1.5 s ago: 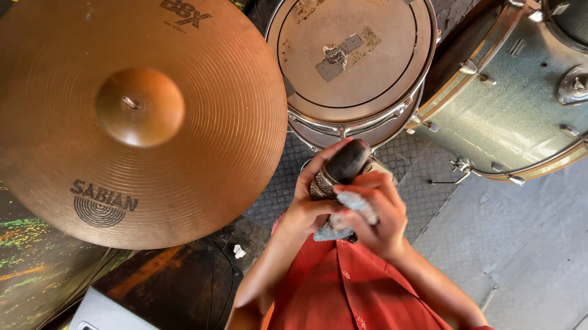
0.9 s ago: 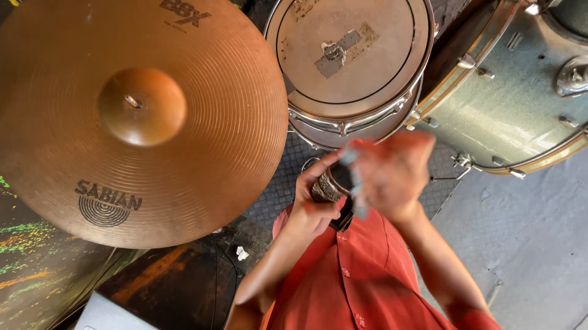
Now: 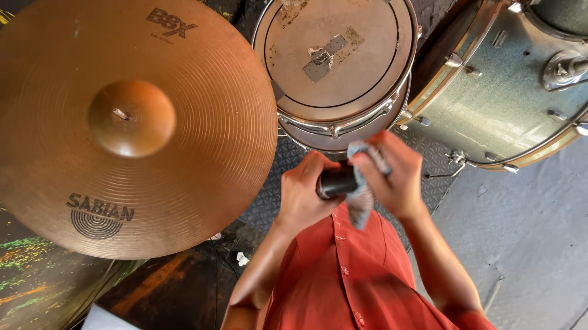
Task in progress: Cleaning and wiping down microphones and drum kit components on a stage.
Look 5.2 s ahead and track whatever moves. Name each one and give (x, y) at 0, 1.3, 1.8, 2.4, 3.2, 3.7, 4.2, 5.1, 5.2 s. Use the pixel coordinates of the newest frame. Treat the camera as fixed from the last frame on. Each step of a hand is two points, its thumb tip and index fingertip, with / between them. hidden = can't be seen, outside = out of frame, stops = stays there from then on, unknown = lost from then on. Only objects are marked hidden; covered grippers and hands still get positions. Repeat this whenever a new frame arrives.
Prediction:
black drum microphone with rim clip: (336, 183) (336, 163) (328, 159) (330, 152) (313, 142) (311, 146) (356, 138) (377, 128) (364, 125)
light blue cleaning cloth: (363, 183) (354, 175) (349, 188) (380, 186) (343, 185) (336, 176) (377, 172) (370, 174) (378, 170)
left hand: (339, 191)/(337, 169) (319, 143)/(333, 148) (302, 143)/(322, 149) (305, 162)/(319, 131) (320, 166)/(341, 137) (314, 166)/(335, 147) (357, 180)/(324, 113) (352, 159)/(363, 148) (335, 153)/(362, 143)
right hand: (356, 157)/(361, 148) (360, 150)/(366, 151) (338, 193)/(339, 181) (366, 172)/(363, 169) (344, 156)/(335, 147) (344, 172)/(333, 170) (355, 177)/(363, 155) (374, 168)/(379, 154) (357, 177)/(352, 165)

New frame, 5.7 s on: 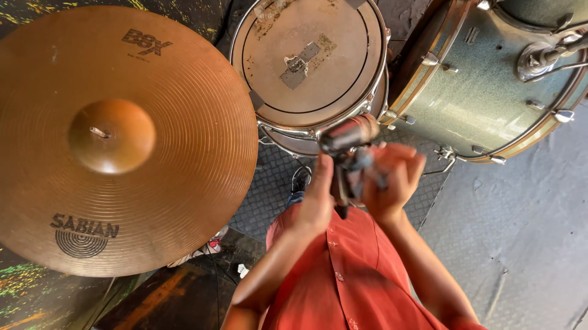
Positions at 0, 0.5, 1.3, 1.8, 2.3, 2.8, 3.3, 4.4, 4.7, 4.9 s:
black drum microphone with rim clip: (347, 136) (321, 121) (322, 136) (318, 138) (308, 110) (320, 120) (307, 123) (369, 128) (370, 135) (381, 131)
light blue cleaning cloth: (366, 168) (370, 190) (364, 205) (327, 177) (358, 168) (372, 169) (386, 178) (399, 181) (407, 177) (407, 175)
left hand: (324, 155)/(335, 140) (304, 139)/(334, 133) (333, 167)/(346, 175) (320, 154)/(328, 156) (297, 181)/(335, 156) (320, 212)/(332, 182) (317, 208)/(351, 144) (327, 186)/(326, 168) (331, 208)/(339, 172) (318, 228)/(342, 181)
right hand: (361, 164)/(367, 173) (364, 179)/(364, 164) (362, 188)/(360, 179) (322, 202)/(333, 184) (348, 181)/(354, 166) (349, 193)/(344, 180) (385, 199)/(386, 181) (377, 171)/(382, 155) (386, 176)/(388, 163) (394, 171)/(390, 161)

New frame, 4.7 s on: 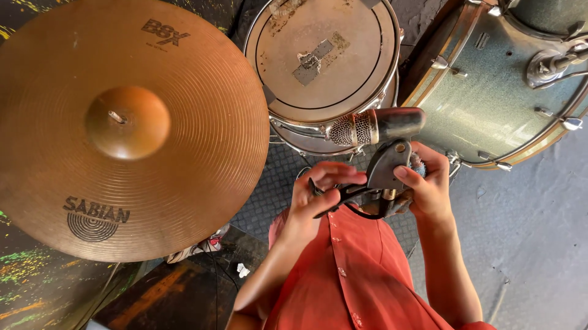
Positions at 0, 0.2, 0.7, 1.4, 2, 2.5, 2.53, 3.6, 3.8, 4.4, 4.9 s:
black drum microphone with rim clip: (379, 129) (389, 125) (387, 139) (369, 154) (359, 144) (377, 149) (376, 146) (393, 126) (381, 141) (375, 125) (397, 109)
light blue cleaning cloth: (413, 172) (413, 170) (365, 171) (368, 192) (379, 173) (381, 196) (380, 193) (385, 160) (393, 183) (391, 159) (369, 210)
left hand: (338, 198)/(346, 164) (326, 217)/(349, 174) (323, 175)/(335, 155) (370, 213)/(358, 190) (393, 219)/(366, 182) (394, 218)/(365, 186) (395, 219)/(367, 185) (369, 170)/(380, 161) (364, 169)/(369, 166) (367, 174)/(391, 153) (273, 142)/(324, 150)
right hand: (392, 170)/(395, 158) (401, 166)/(396, 157) (330, 194)/(331, 175) (354, 182)/(350, 167) (373, 175)/(379, 157) (378, 189)/(373, 184) (379, 185)/(373, 180) (384, 173)/(379, 158) (393, 191)/(390, 177) (429, 125)/(399, 131) (368, 172)/(378, 158)

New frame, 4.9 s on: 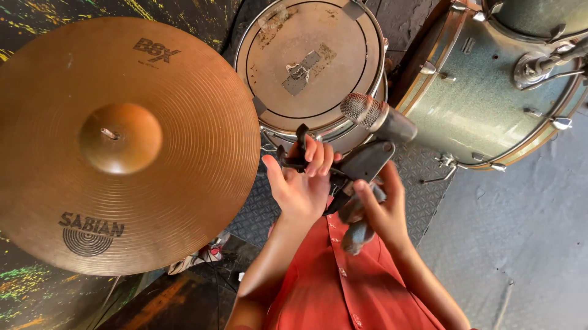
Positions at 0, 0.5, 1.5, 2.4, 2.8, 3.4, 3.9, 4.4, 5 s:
black drum microphone with rim clip: (379, 121) (342, 98) (291, 71) (331, 144) (299, 137) (277, 122) (264, 99) (264, 97) (259, 88)
light blue cleaning cloth: (358, 218) (382, 187) (344, 210) (357, 177) (334, 168) (313, 150) (311, 161) (311, 157) (276, 139)
left hand: (260, 157)/(310, 163) (344, 163)/(353, 149) (319, 127)/(335, 101) (330, 173)/(343, 172) (309, 143)/(325, 140) (321, 128)/(342, 108) (312, 114)/(323, 122) (314, 106)/(330, 123) (317, 87)/(330, 109)
right hand: (356, 182)/(365, 167) (388, 156)/(389, 157) (322, 206)/(331, 201) (377, 111)/(360, 141) (370, 112)/(338, 127) (296, 164)/(310, 145) (291, 163)/(299, 151) (289, 163)/(300, 155) (290, 161)/(298, 150)

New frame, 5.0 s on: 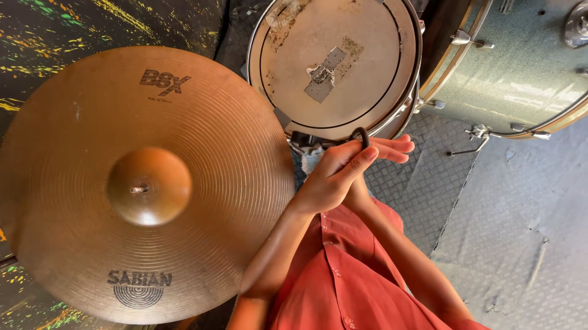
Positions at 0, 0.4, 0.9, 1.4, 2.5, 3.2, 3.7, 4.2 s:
black drum microphone with rim clip: (312, 145) (326, 149) (395, 129) (412, 108) (442, 92) (378, 71) (372, 70) (367, 114)
light blue cleaning cloth: (312, 162) (378, 186) (411, 209) (440, 225) (503, 132) (395, 91) (366, 96) (335, 67)
left hand: (386, 142)/(402, 162) (376, 172)/(360, 211) (382, 153)/(371, 185) (437, 141)/(437, 151) (451, 148)/(431, 167) (380, 103)/(357, 123) (367, 109)/(347, 133) (343, 85)/(322, 71)
right hand: (331, 184)/(339, 173) (399, 160)/(373, 150) (380, 221)/(391, 213) (418, 236)/(425, 224) (458, 133)/(473, 130) (383, 100)/(397, 95) (367, 107)/(363, 82) (343, 78)/(329, 53)

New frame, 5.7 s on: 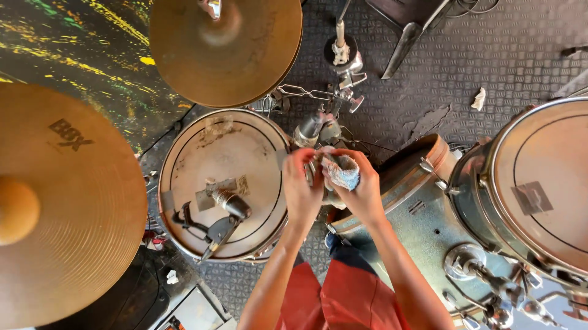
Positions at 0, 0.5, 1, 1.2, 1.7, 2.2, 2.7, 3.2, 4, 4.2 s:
black drum microphone with rim clip: (311, 129) (316, 131) (313, 130) (318, 137) (322, 137) (324, 132) stops
light blue cleaning cloth: (341, 172) (334, 142) (337, 145) (323, 157) (320, 155) (315, 151) (310, 157) (304, 163) (319, 152) (323, 149)
left hand: (324, 168)/(314, 151) (321, 144)/(318, 116) (318, 140)/(312, 110) (298, 153)/(296, 130) (295, 148)/(296, 124) (293, 147)/(292, 121) (290, 144)/(292, 128) (291, 140)/(286, 132) stops
right hand: (324, 173)/(333, 153) (330, 146)/(323, 114) (324, 148)/(336, 119) (299, 155)/(309, 145) (308, 152)/(310, 141) (296, 144)/(310, 138) (299, 139)/(303, 133) (303, 140)/(305, 135) stops

